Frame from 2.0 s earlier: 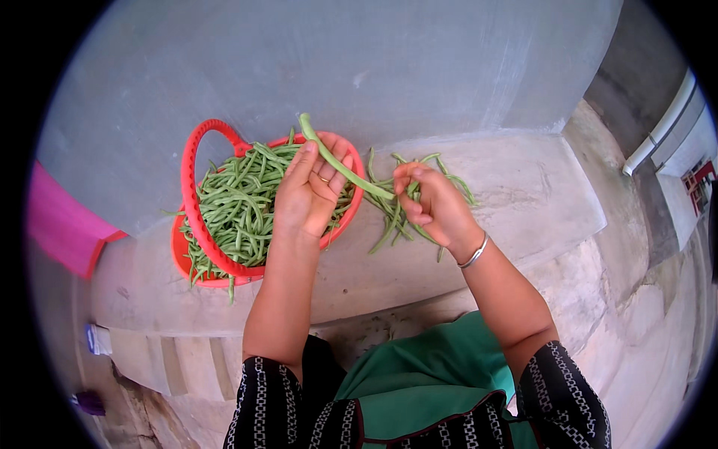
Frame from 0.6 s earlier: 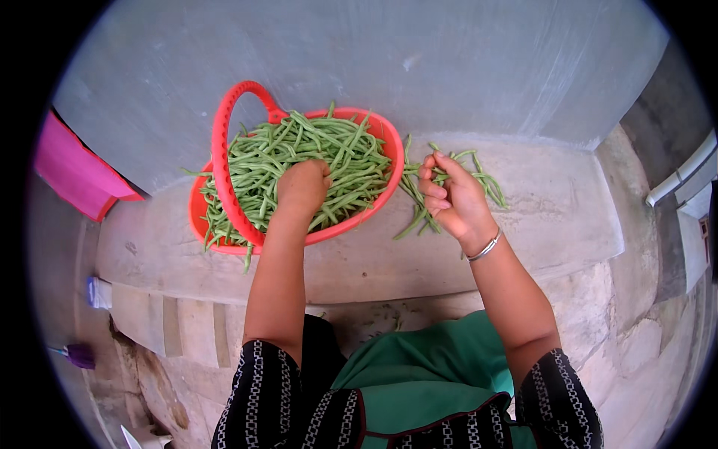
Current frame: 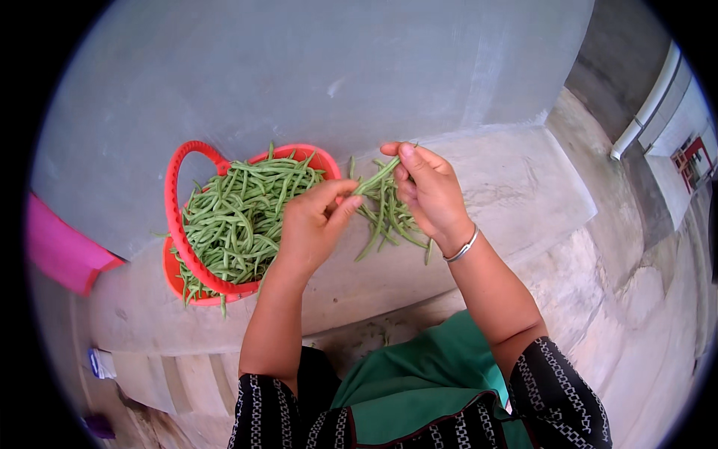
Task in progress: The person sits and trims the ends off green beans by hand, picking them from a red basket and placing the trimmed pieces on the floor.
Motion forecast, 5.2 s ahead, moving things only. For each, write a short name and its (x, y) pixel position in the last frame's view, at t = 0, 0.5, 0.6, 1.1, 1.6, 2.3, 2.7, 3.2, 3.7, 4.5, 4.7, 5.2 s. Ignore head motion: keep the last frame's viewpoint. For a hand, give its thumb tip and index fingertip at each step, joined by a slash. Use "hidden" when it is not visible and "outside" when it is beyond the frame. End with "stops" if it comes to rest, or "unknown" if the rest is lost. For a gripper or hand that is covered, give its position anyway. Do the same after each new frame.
long bent green bean: (361, 189) (307, 186) (298, 181) (375, 165) hidden hidden hidden hidden hidden hidden hidden hidden
pair of green beans: hidden hidden hidden hidden hidden hidden (320, 174) (370, 201) (368, 223) (339, 202) (306, 183) (301, 181)
handful of green bean tips: hidden hidden hidden hidden (483, 153) (429, 165) (400, 185) hidden hidden (430, 170) (411, 191) (402, 203)
left hand: (355, 202)/(354, 191) (292, 159)/(294, 155) (281, 157)/(283, 154) (356, 155)/(361, 154) (358, 174)/(355, 168) (282, 205)/(277, 197) (322, 188)/(323, 174) (368, 214)/(375, 205) (370, 224)/(380, 221) (338, 195)/(343, 196) (298, 170)/(306, 167) (287, 166)/(295, 162)
right hand: (404, 146)/(383, 150) (383, 183)/(375, 201) (364, 199)/(362, 220) (420, 179)/(411, 192) (488, 126)/(477, 133) (427, 145)/(416, 149) (392, 158)/(370, 162) (406, 151)/(385, 154) (398, 168)/(377, 167) (417, 149)/(410, 158) (408, 167)/(401, 178) (358, 209)/(355, 226)

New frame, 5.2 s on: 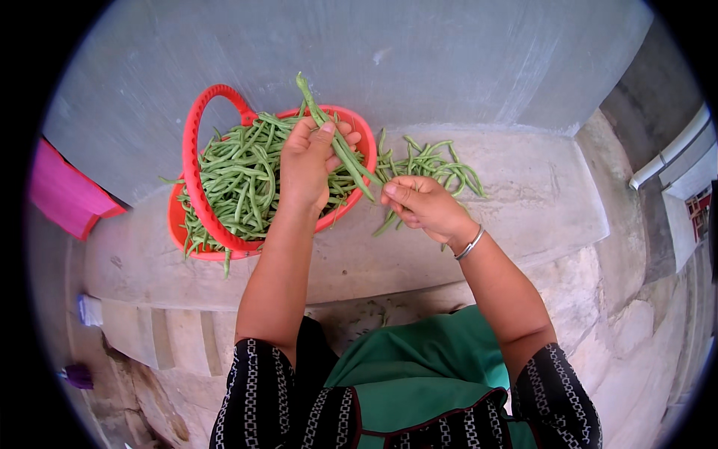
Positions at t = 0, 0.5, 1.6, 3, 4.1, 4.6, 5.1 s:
green bean: hidden hidden hidden (384, 177) (404, 155) hidden hidden
handful of green bean tips: (441, 183) (430, 194) hidden hidden hidden hidden hidden
left hand: (325, 123)/(334, 120) (316, 121)/(324, 120) (305, 157)/(296, 158) (366, 183)/(376, 166) (390, 133)/(404, 136) (305, 178)/(315, 162) (316, 155)/(320, 139)
right hand: (393, 181)/(386, 198) (425, 160)/(406, 176) (404, 153)/(391, 157) (442, 168)/(428, 150) (424, 216)/(434, 219) (428, 164)/(426, 183) (403, 170)/(387, 179)

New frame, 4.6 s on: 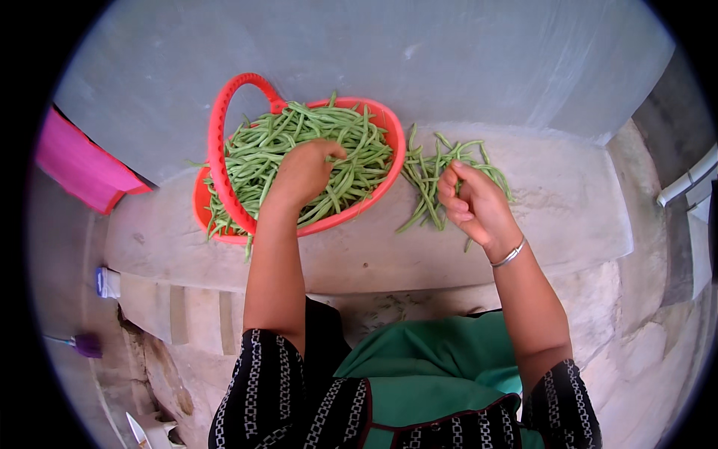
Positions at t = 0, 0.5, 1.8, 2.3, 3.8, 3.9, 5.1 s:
curved green bean: hidden hidden (381, 136) (420, 138) hidden hidden hidden
pair of long green beans: hidden hidden hidden hidden (363, 154) (368, 159) (413, 196)
left hand: (333, 168)/(343, 153) (343, 147)/(348, 132) (356, 105)/(356, 99) (399, 109)/(396, 104) (365, 160)/(372, 167) (374, 163)/(379, 172) (423, 195)/(420, 210)
right hand: (456, 163)/(453, 182) (431, 168)/(414, 176) (425, 184)/(415, 208) (439, 184)/(427, 200) (455, 157)/(447, 149) (449, 158)/(444, 146) (451, 182)/(450, 175)

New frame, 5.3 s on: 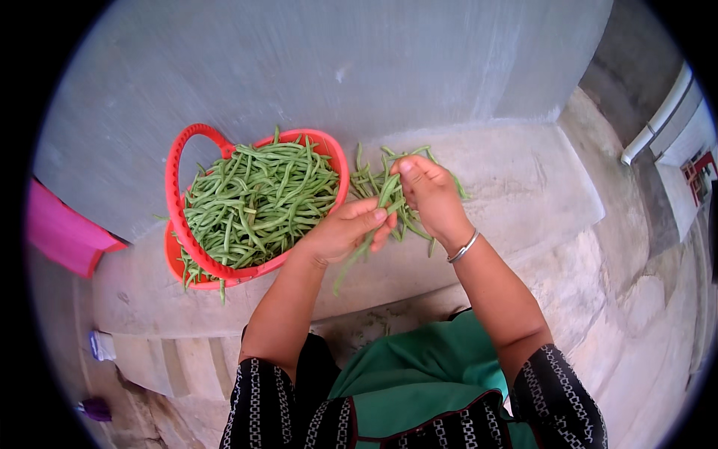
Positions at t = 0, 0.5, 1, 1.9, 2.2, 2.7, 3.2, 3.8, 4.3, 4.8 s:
pair of long green beans: (375, 219) (327, 177) (334, 175) (361, 166) (370, 158) hidden hidden hidden hidden hidden
green bean: hidden hidden hidden hidden hidden hidden (287, 160) (344, 177) (394, 167) (388, 178)
handful of green bean tips: hidden hidden hidden hidden (473, 179) (417, 186) (388, 203) (421, 186) (452, 170) (448, 173)
left hand: (385, 207)/(394, 220) (314, 155)/(325, 151) (316, 161)/(325, 158) (338, 147)/(347, 144) (360, 143)/(365, 139) (305, 182)/(301, 174) (299, 179)/(303, 174) (344, 176)/(350, 174) (372, 193)/(380, 188) (364, 189)/(367, 181)
right hand: (401, 167)/(396, 177) (402, 174)/(392, 187) (410, 166)/(410, 171) (388, 208)/(381, 221) (473, 162)/(469, 167) (412, 159)/(409, 170) (377, 175)/(368, 189) (364, 228)/(370, 234) (454, 147)/(438, 151) (436, 181)/(435, 180)

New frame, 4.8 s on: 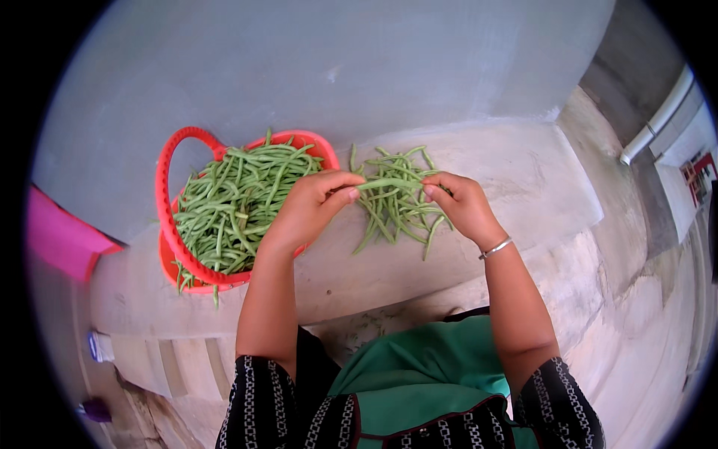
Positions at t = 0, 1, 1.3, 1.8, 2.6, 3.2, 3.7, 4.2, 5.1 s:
curved green bean: hidden (289, 160) (323, 159) (380, 185) hidden hidden hidden hidden hidden
green bean: hidden hidden hidden hidden hidden hidden (342, 206) (332, 185) hidden
left hand: (354, 194)/(358, 186) (295, 174)/(292, 167) (331, 169)/(329, 169) (379, 191)/(378, 183) (270, 175)/(269, 163) (368, 221)/(371, 212) (315, 160)/(327, 153) (303, 159)/(291, 136) (244, 170)/(229, 155)
right hand: (430, 186)/(429, 185) (438, 166)/(430, 168) (354, 216)/(351, 232) (369, 299)/(371, 301) (359, 293)/(352, 286) (386, 222)/(399, 219) (401, 184)/(381, 195) (382, 217)/(389, 218) (383, 196)/(391, 202)

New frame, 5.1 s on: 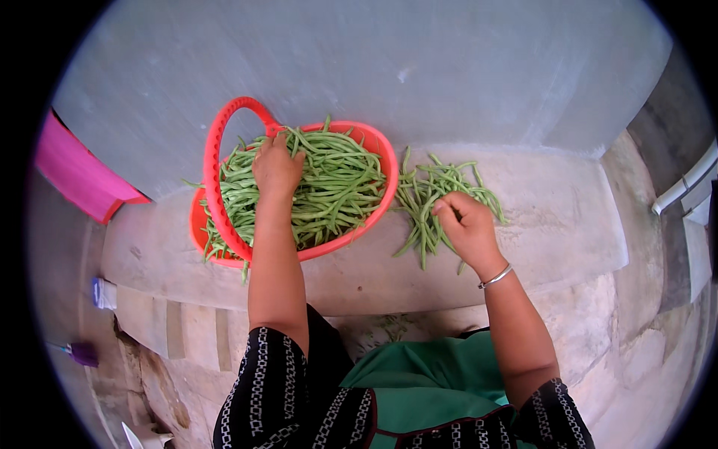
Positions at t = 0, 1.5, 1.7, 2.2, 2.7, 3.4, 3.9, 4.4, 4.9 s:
small bunch of green beans: hidden (432, 191) (418, 207) (406, 216) (413, 218) (407, 213) (401, 224) (397, 226) (365, 192)
left hand: (299, 152)/(285, 134) (415, 214)/(414, 182) (425, 208)/(432, 197) (416, 208)/(422, 218) (421, 225)/(419, 235) (415, 219)/(411, 230) (411, 229)/(404, 244) (412, 228)/(404, 243) (363, 159)/(371, 165)
right hand: (441, 206)/(447, 213) (428, 184)/(419, 197) (411, 219)/(409, 218) (451, 207)/(453, 186) (439, 217)/(443, 215) (473, 207)/(473, 194) (479, 229)/(474, 227) (447, 235)/(449, 228) (423, 252)/(425, 248)

